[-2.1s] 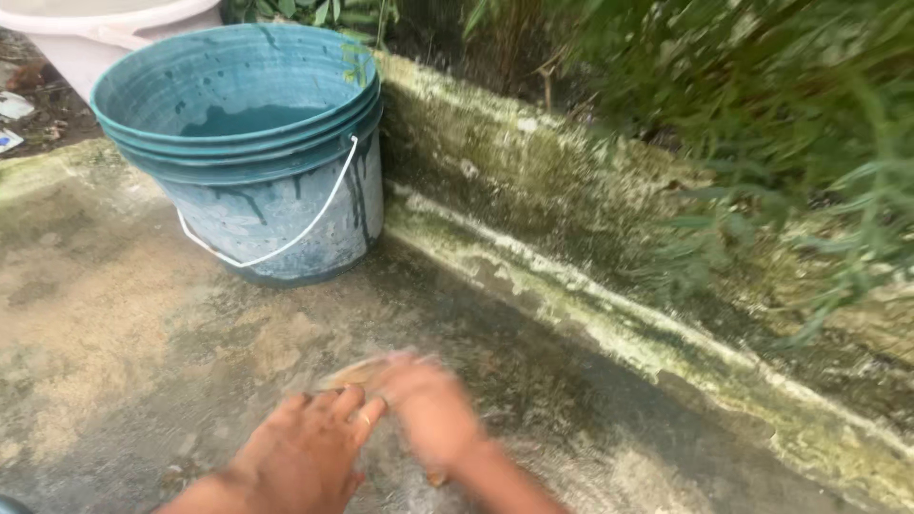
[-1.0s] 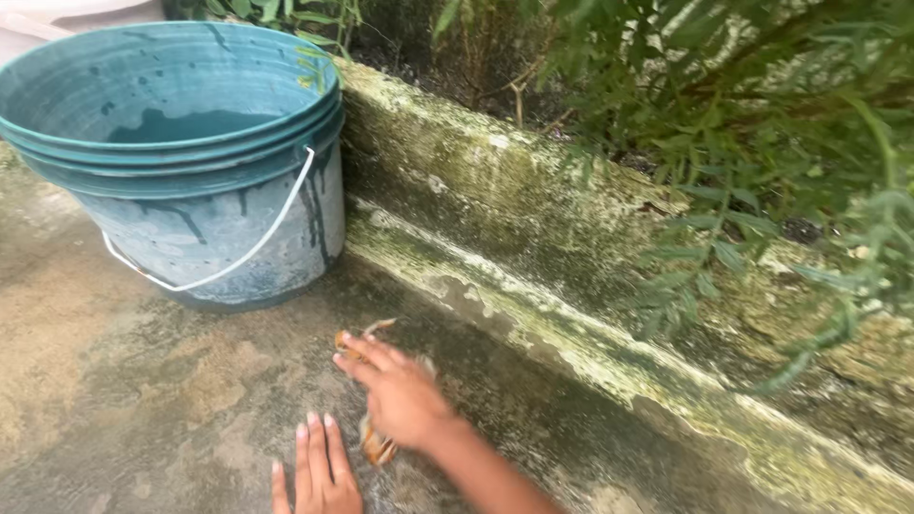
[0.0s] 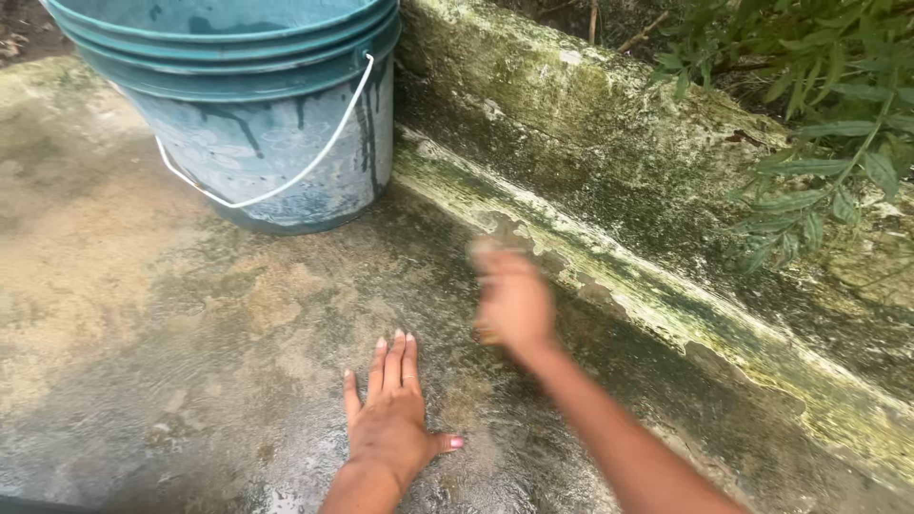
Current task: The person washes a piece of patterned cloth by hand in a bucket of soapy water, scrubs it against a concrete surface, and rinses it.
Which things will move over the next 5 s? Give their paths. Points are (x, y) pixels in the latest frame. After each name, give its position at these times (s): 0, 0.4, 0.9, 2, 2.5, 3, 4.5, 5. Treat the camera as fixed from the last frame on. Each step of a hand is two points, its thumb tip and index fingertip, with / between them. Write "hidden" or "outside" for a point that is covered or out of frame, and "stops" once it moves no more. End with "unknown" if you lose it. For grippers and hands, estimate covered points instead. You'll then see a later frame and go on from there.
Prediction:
orange and grey patterned cloth: (491, 293) (511, 282) (781, 406) (756, 404) (484, 385) (731, 456) (621, 392) (586, 475)
left hand: (464, 449)/(403, 335) (466, 445)/(398, 337) (470, 438)/(401, 334) (457, 436)/(386, 346) (439, 450)/(390, 352) (484, 509)/(442, 371) (488, 511)/(422, 385) (408, 479)/(413, 389)
right hand: (498, 288)/(484, 270) (507, 259)/(497, 264) (786, 405)/(779, 376) (760, 449)/(757, 375) (449, 419)/(420, 387) (739, 432)/(723, 392) (608, 423)/(586, 395) (595, 434)/(577, 407)

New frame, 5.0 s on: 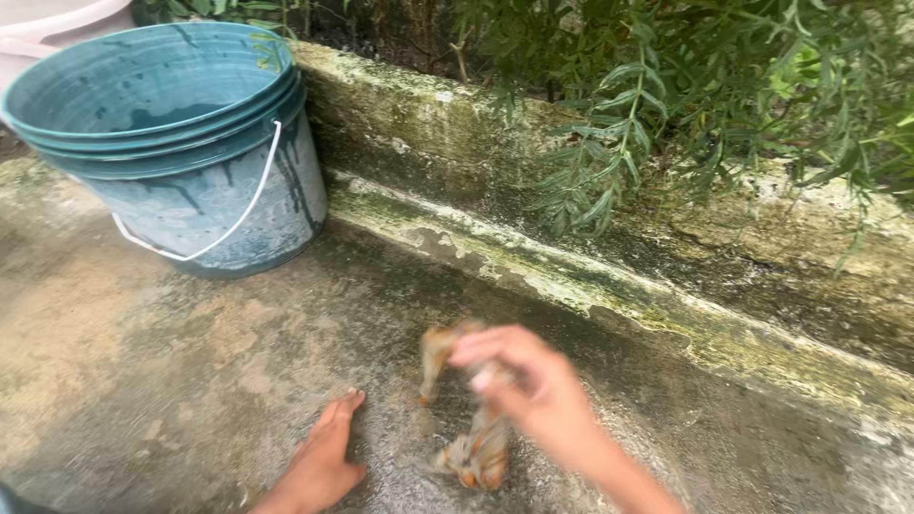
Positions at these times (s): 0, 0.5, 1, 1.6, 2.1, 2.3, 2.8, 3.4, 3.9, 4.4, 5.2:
orange and grey patterned cloth: (471, 414) (473, 378) (546, 358) (626, 336) (357, 337) (475, 316) (658, 330) (389, 285) (647, 308) (337, 359) (555, 313)
left hand: (363, 473)/(360, 394) (350, 452)/(298, 389) (258, 449)/(218, 402) (395, 439)/(339, 377) (396, 448)/(320, 375) (399, 455)/(372, 349) (390, 455)/(404, 335) (391, 447)/(346, 355) (394, 441)/(348, 361) (364, 479)/(289, 412) (365, 484)/(295, 415)
right hand: (476, 382)/(459, 364) (469, 369)/(481, 326) (274, 470)/(262, 455) (646, 345)/(646, 303) (359, 324)/(335, 313) (466, 307)/(450, 285) (669, 341)/(669, 310) (408, 305)/(398, 289) (650, 345)/(652, 309) (369, 416)/(328, 397) (560, 370)/(539, 336)

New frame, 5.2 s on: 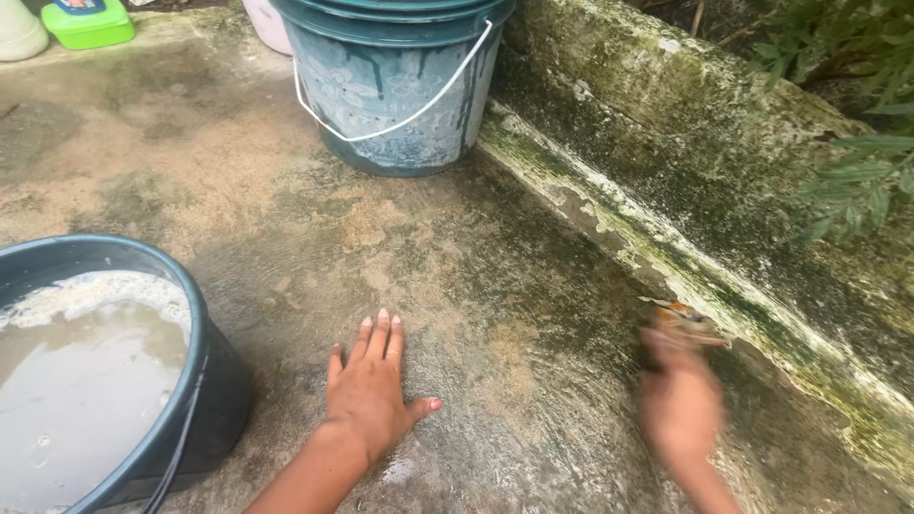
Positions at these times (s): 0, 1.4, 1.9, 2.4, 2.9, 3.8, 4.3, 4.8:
orange and grey patterned cloth: (683, 326) (201, 266) (155, 381) (110, 374) (47, 364) (182, 322) (25, 371) outside
left hand: (444, 408)/(397, 318) (65, 447)/outside (108, 429)/(98, 397) (160, 401)/(172, 383) (20, 321)/(52, 347) (146, 366)/(166, 341) outside/(4, 362) (5, 273)/(32, 287)
right hand: (665, 385)/(653, 341) (65, 220)/(40, 155) (139, 403)/(111, 348) (202, 381)/(203, 369) (40, 334)/(32, 298) (226, 346)/(202, 338) (74, 260)/(97, 272) (56, 417)/(102, 358)

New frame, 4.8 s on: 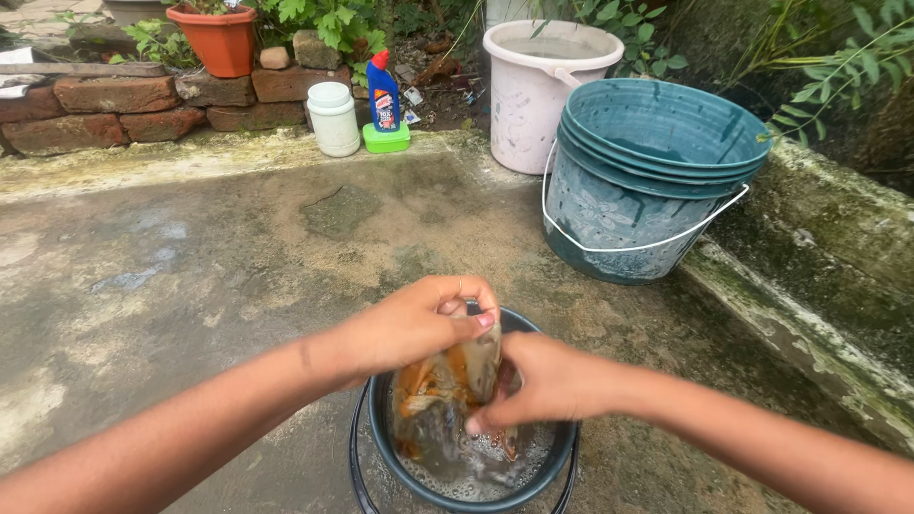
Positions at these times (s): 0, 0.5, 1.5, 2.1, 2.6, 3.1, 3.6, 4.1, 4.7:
orange and grey patterned cloth: (451, 378) (464, 355) hidden (489, 361) (494, 369) (499, 377) (499, 366) (499, 355) hidden
left hand: (488, 327)/(488, 337) (454, 299)/(450, 305) (459, 442)/(455, 427) (475, 419)/(477, 371) (460, 439)/(459, 411) (477, 425)/(482, 376) (468, 424)/(464, 379) (476, 434)/(488, 386) (476, 432)/(482, 356)
right hand: (480, 425)/(472, 390) (515, 336)/(516, 335) (515, 443)/(511, 436) (476, 322)/(457, 320) (510, 429)/(494, 416) (506, 349)/(470, 335) (491, 418)/(472, 404) (515, 308)/(467, 296) (482, 416)/(467, 398)

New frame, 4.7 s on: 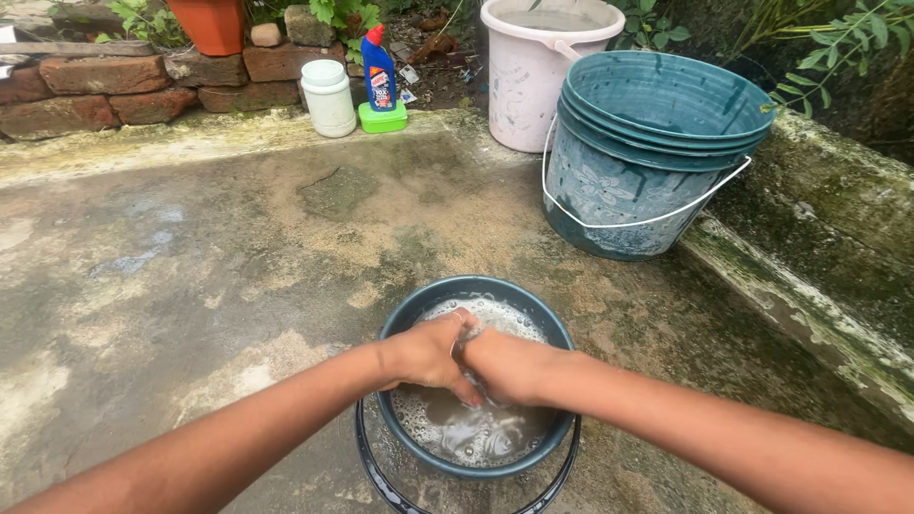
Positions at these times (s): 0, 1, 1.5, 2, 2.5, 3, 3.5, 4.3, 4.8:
orange and grey patterned cloth: hidden (457, 366) (469, 327) (475, 324) (479, 322) (483, 306) (488, 287) (482, 308) (479, 327)
left hand: (476, 405)/(481, 332) (447, 374)/(442, 336) (473, 316)/(478, 253) (425, 406)/(439, 355) (445, 394)/(454, 338) (455, 394)/(466, 326) (515, 379)/(522, 336) (470, 291)/(477, 276) (456, 302)/(467, 256)
right hand: (481, 391)/(466, 374) (513, 353)/(493, 351) (480, 320)/(469, 253) (472, 393)/(468, 382) (497, 305)/(475, 266) (494, 378)/(456, 353) (517, 241)/(482, 218) (464, 389)/(461, 317) (471, 372)/(457, 345)

